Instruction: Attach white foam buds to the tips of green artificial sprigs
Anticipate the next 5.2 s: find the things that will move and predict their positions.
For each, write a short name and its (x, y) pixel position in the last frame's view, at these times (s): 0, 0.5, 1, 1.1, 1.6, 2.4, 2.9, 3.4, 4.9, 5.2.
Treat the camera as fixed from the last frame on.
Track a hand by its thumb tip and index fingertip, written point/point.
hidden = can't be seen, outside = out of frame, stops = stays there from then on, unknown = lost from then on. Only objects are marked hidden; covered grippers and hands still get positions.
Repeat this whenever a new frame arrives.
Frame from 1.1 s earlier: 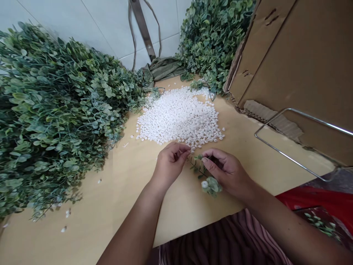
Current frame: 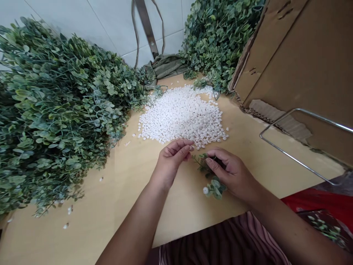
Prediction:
green artificial sprig: (210, 174) (212, 177) (212, 179) (215, 183) (214, 179) (216, 176) (212, 178) stops
white foam bud: (191, 148) (199, 154) (201, 155) (200, 154) (198, 152) (201, 153) (202, 154) (202, 153) stops
left hand: (194, 148)/(193, 145) (201, 154)/(198, 149) (204, 155)/(200, 151) (207, 157)/(201, 153) (201, 152)/(199, 149) (207, 160)/(210, 156) (206, 155)/(203, 152) stops

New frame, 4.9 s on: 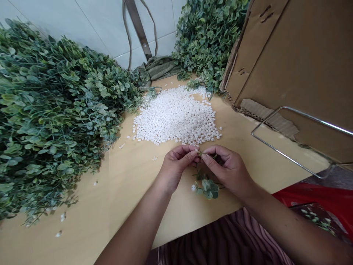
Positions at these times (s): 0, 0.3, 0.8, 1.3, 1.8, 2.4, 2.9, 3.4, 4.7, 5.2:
white foam bud: (197, 150) (196, 150) (196, 149) (197, 149) (197, 149) (197, 149) (198, 150) (198, 149) (199, 151) (204, 155)
left hand: (200, 153)/(197, 150) (200, 152)/(197, 149) (200, 151)/(197, 148) (201, 152)/(198, 149) (201, 152)/(198, 149) (201, 151)/(198, 149) (203, 152)/(197, 150) (202, 152)/(197, 151) (201, 152)/(197, 148) (201, 161)/(199, 163)
right hand: (202, 155)/(200, 159) (202, 155)/(200, 159) (202, 155)/(201, 160) (203, 155)/(202, 160) (203, 155)/(202, 159) (201, 156)/(200, 159) (202, 156)/(200, 160) (202, 155)/(201, 160) (202, 154)/(199, 156) (210, 155)/(207, 161)

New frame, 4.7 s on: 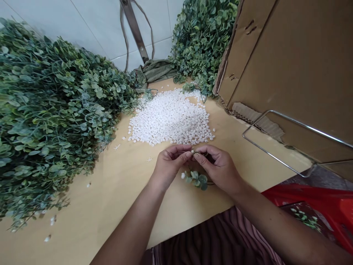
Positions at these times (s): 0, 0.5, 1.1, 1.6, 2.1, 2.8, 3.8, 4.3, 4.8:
green artificial sprig: (197, 173) (198, 175) (200, 184) (197, 179) (196, 179) (197, 182) (197, 183) (213, 174) (305, 234)
white foam bud: hidden hidden hidden hidden hidden (192, 156) (195, 159) (197, 161) (299, 174)
left hand: (194, 153)/(191, 149) (194, 162)/(193, 164) (192, 159)/(189, 157) (177, 150)/(181, 147) (176, 147)/(180, 148) (196, 156)/(194, 153) (200, 160)/(197, 158) (197, 156)/(196, 153) (199, 161)/(199, 158)
right hand: (195, 155)/(193, 157) (202, 156)/(200, 161) (190, 163)/(186, 155) (194, 158)/(193, 161) (193, 159)/(192, 161) (196, 161)/(196, 168) (197, 161)/(199, 169) (220, 149)/(219, 154) (307, 189)/(291, 186)

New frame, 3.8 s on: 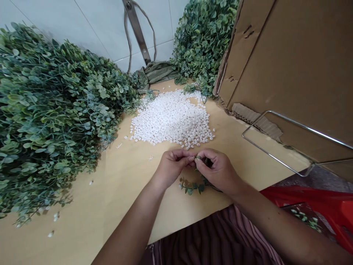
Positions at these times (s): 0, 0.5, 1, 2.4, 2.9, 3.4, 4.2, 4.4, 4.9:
green artificial sprig: (196, 180) (212, 172) (299, 228) hidden hidden hidden hidden hidden hidden
green artificial sprig: hidden hidden hidden (85, 147) (168, 156) (177, 165) (181, 165) (185, 162) (189, 162)
white foam bud: (195, 158) (197, 159) (295, 171) hidden hidden hidden hidden hidden hidden
left hand: (199, 158)/(197, 156) (197, 154)/(197, 152) (199, 159)/(199, 156) (84, 143)/(88, 148) (160, 179)/(168, 168) (187, 190)/(197, 186) (162, 158)/(167, 157) (166, 147)/(169, 142) (172, 140)/(173, 141)
right hand: (197, 160)/(199, 167) (219, 147)/(218, 152) (302, 185)/(287, 183) unknown

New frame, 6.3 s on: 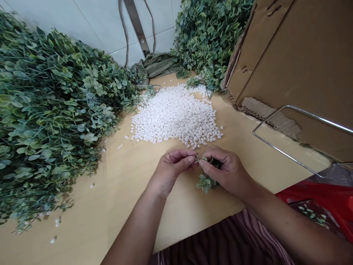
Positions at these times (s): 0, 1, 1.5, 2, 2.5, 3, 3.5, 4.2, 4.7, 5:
green artificial sprig: (206, 177) (206, 176) (207, 177) (202, 170) (199, 168) (202, 169) (201, 171) (204, 176) (205, 170) (204, 180)
white foam bud: (196, 158) (197, 158) (198, 157) hidden hidden hidden hidden hidden (205, 148) (224, 191)
left hand: (199, 159)/(196, 155) (199, 157)/(196, 154) (201, 157)/(197, 154) (200, 155)/(193, 152) (197, 151)/(193, 148) (201, 155)/(197, 151) (203, 158)/(196, 155) (204, 162)/(197, 160) (195, 170)/(192, 162) (191, 179)/(194, 170)
right hand: (201, 160)/(205, 170) (204, 161)/(211, 171) (203, 160)/(205, 168) (201, 158)/(198, 161) (199, 155)/(196, 158) (203, 155)/(201, 159) (202, 159)/(204, 166) (200, 163)/(202, 169) (199, 150)/(199, 152) (239, 192)/(218, 178)

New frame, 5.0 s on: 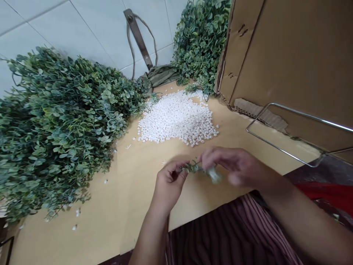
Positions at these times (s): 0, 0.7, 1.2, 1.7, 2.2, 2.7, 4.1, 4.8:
green artificial sprig: (199, 169) (205, 178) (203, 165) (203, 169) (199, 174) (197, 181) (195, 180) (200, 187)
white foam bud: (215, 177) (203, 206) (191, 170) (198, 188) (194, 193) (193, 204) (190, 203) hidden
left hand: (190, 171)/(192, 163) (196, 170)/(194, 169) (184, 145)/(187, 143) (192, 153)/(188, 151) (191, 161)/(188, 157) (192, 162)/(189, 158) (191, 164)/(187, 156) (189, 176)/(192, 173)
right hand: (221, 171)/(208, 165) (201, 167)/(200, 170) (207, 158)/(207, 162) (203, 157)/(203, 167) (198, 159)/(201, 170) (197, 161)/(201, 171) (194, 161)/(198, 170) (194, 175)/(192, 171)

